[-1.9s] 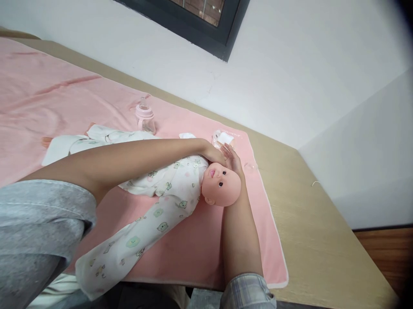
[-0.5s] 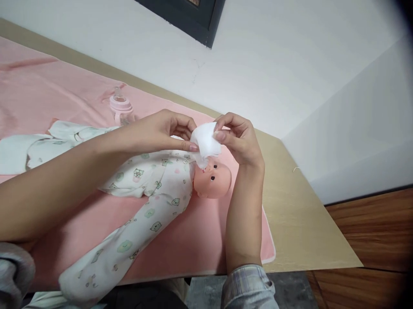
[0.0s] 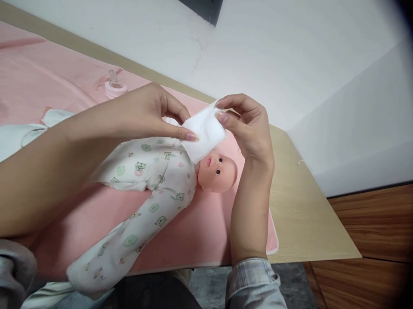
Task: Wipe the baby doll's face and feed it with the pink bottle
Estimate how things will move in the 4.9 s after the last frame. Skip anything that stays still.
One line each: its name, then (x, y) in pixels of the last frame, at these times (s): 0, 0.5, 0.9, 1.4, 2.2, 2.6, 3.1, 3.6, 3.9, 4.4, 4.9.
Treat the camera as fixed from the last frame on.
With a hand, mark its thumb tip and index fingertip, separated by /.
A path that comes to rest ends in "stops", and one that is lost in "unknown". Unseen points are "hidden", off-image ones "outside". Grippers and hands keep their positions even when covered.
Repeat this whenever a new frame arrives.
white wipe: (203, 134) (205, 118) (201, 118) (199, 165) (200, 162) (200, 159) (202, 154) (205, 151) (206, 149) (207, 147) (205, 158)
left hand: (196, 138)/(194, 135) (202, 121)/(202, 119) (201, 118)/(200, 115) (196, 158)/(201, 165) (196, 155)/(201, 162) (195, 151)/(199, 160) (194, 144)/(201, 154) (194, 143)/(202, 155) (197, 144)/(203, 155) (200, 143)/(204, 154) (198, 152)/(206, 161)
right hand: (216, 114)/(218, 106) (200, 120)/(201, 90) (212, 116)/(211, 96) (225, 137)/(226, 134) stops

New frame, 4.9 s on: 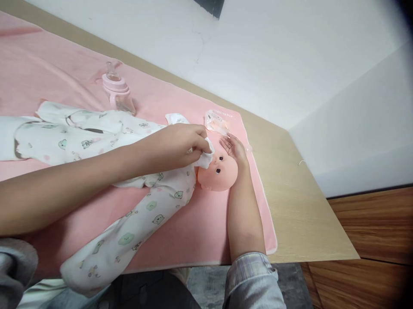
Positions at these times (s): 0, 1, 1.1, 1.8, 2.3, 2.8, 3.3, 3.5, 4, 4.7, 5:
white wipe: (205, 156) (202, 155) (202, 157) (201, 150) (205, 146) (207, 153) (206, 145) (195, 124) (178, 108) (193, 119) (221, 131)
left hand: (198, 149)/(206, 158) (192, 148)/(204, 160) (190, 150)/(203, 163) (188, 145)/(199, 156) (196, 142)/(204, 153) (198, 147)/(209, 158) (202, 139)/(208, 145) (192, 120)/(198, 122) (166, 109)/(180, 105) (154, 92)/(157, 81) (98, 35)/(108, 44)
right hand: (228, 136)/(228, 135) (229, 135)/(228, 135) (228, 136)/(228, 135) (229, 135)/(228, 135) (229, 135)/(228, 134) (228, 136)/(228, 134) (229, 136)/(228, 135) (228, 135)/(228, 135) (248, 110)/(244, 106) (197, 110)/(196, 117) (229, 130)/(220, 124)

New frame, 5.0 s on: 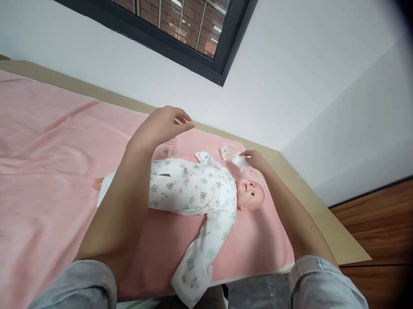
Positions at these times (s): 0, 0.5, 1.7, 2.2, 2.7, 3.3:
white wipe: (240, 160) (235, 153) (235, 153) (235, 153) (235, 153) hidden
pink baby bottle: (169, 146) (169, 146) hidden (171, 143) (194, 139) (239, 156)
clear bottle cap: (254, 173) (254, 173) (254, 174) (254, 174) (264, 164) (273, 152)
left hand: (195, 126)/(191, 125) (183, 120)/(180, 121) unknown
right hand: (247, 160)/(240, 156) (241, 153)/(240, 148) (250, 176)/(259, 169) (251, 176)/(258, 169) (259, 163)/(268, 160) (259, 162)/(268, 139)

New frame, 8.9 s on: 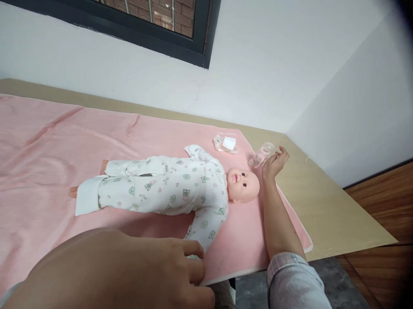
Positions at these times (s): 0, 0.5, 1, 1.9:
pink baby bottle: hidden (260, 158) (260, 136) (214, 146)
clear bottle cap: hidden (267, 150) (272, 128) (237, 134)

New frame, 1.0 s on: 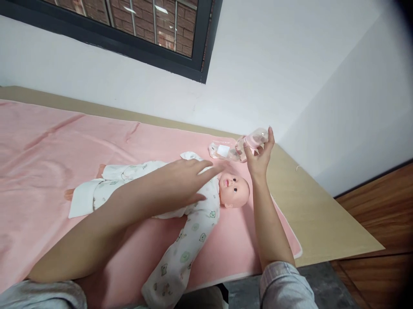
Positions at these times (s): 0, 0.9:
pink baby bottle: (249, 145) (206, 153)
clear bottle cap: (259, 137) (225, 143)
right hand: (246, 145)/(270, 129) (217, 155)/(237, 130)

